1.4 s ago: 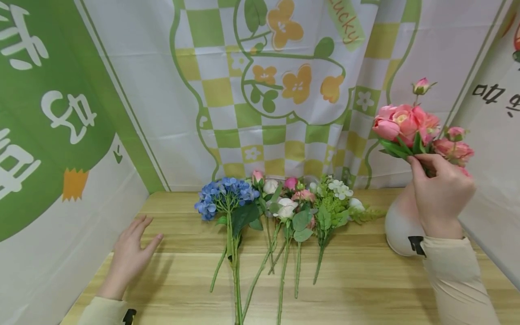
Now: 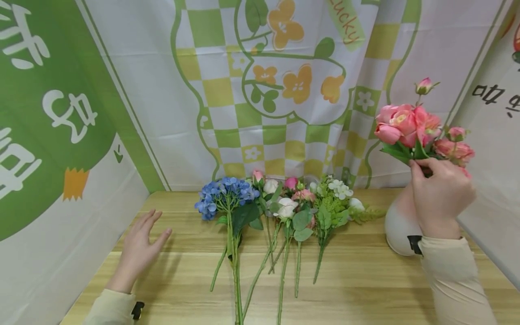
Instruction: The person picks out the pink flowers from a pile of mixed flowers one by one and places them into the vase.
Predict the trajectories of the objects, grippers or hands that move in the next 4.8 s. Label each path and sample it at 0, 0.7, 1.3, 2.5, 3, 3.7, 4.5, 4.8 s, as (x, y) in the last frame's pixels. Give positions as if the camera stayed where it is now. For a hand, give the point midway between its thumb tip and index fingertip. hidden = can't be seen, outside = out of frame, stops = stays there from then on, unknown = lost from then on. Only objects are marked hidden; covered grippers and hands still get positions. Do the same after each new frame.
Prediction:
left hand: (162, 219) (163, 218) (193, 201) (243, 188) (253, 181) (254, 183) stops
right hand: (406, 158) (409, 160) (385, 168) (333, 170) (336, 170) (338, 170) (339, 170) (334, 171)

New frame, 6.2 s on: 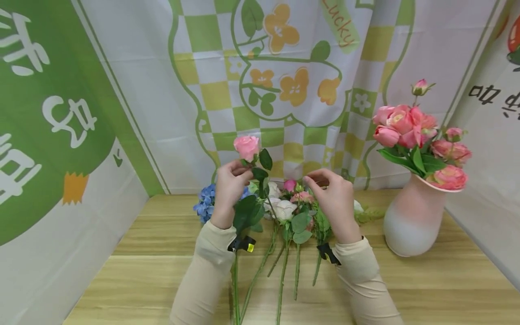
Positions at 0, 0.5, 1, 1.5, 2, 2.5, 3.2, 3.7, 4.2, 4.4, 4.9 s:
light pink rose: (250, 161) (239, 159) (247, 166) (257, 168) (263, 170) (273, 163) (296, 154) (312, 148) (322, 138) (325, 135) (329, 118)
left hand: (245, 168) (237, 164) (249, 165) (260, 168) (265, 170) (257, 170) (233, 179) (213, 189) (198, 200) (192, 204) (181, 213)
right hand: (298, 177) (291, 177) (279, 182) (277, 185) (282, 185) (290, 182) (310, 174) (325, 169) (339, 157) (341, 152) (347, 139)

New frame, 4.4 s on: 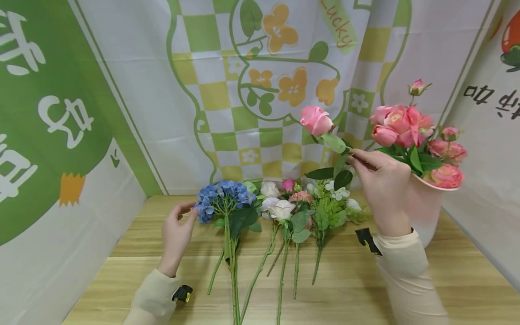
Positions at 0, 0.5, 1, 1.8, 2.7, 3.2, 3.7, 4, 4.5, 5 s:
light pink rose: (324, 135) (328, 118) (346, 93) (408, 57) (447, 50) (448, 52) (418, 82) (407, 93) (397, 108) (396, 113)
left hand: (191, 205) (180, 213) (176, 218) (167, 222) (163, 223) (162, 224) unknown
right hand: (340, 152) (346, 138) (363, 119) (400, 97) (429, 94) (426, 97) (414, 118) (406, 125) (403, 135) (402, 142)

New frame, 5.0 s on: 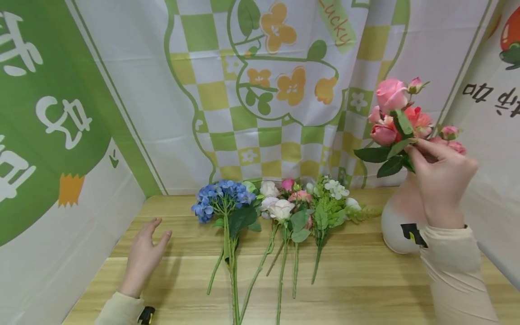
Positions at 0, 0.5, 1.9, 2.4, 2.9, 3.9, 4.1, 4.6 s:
light pink rose: (395, 111) (406, 121) stops
left hand: (161, 223) (162, 222) (200, 205) (223, 197) (244, 194) (286, 197) (287, 202) (288, 204)
right hand: (401, 140) (407, 151) (400, 160) (368, 162) (335, 166) (317, 178) stops

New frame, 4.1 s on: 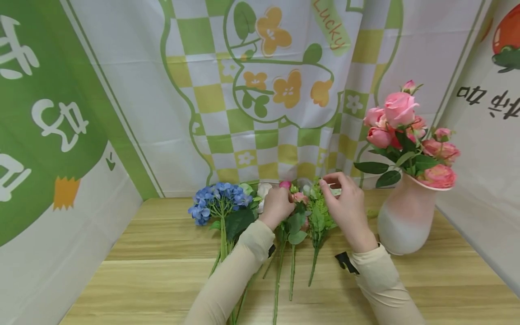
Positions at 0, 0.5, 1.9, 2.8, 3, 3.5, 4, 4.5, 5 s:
magenta rose: (285, 185) (285, 185) (285, 185) (286, 191) (286, 192) (285, 190) (284, 187) (276, 170) (258, 155)
left hand: (284, 204) (285, 207) (283, 205) (278, 204) (277, 205) (271, 203) (273, 198) (271, 183) (261, 169)

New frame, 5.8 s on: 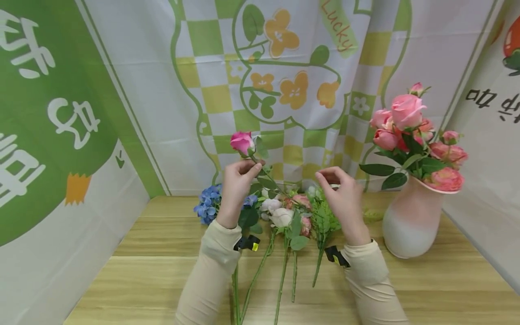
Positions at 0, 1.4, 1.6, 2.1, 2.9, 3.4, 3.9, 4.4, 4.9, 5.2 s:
magenta rose: (249, 153) (268, 171) (269, 170) (284, 163) (352, 141) (379, 126) (409, 101) (403, 91) (391, 75) (408, 62)
left hand: (256, 165) (274, 179) (274, 179) (267, 176) (224, 190) (206, 199) (201, 201) stops
right hand: (308, 174) (285, 193) (285, 193) (297, 189) (350, 171) (379, 159) (402, 145) (394, 137) (381, 122) (390, 112)

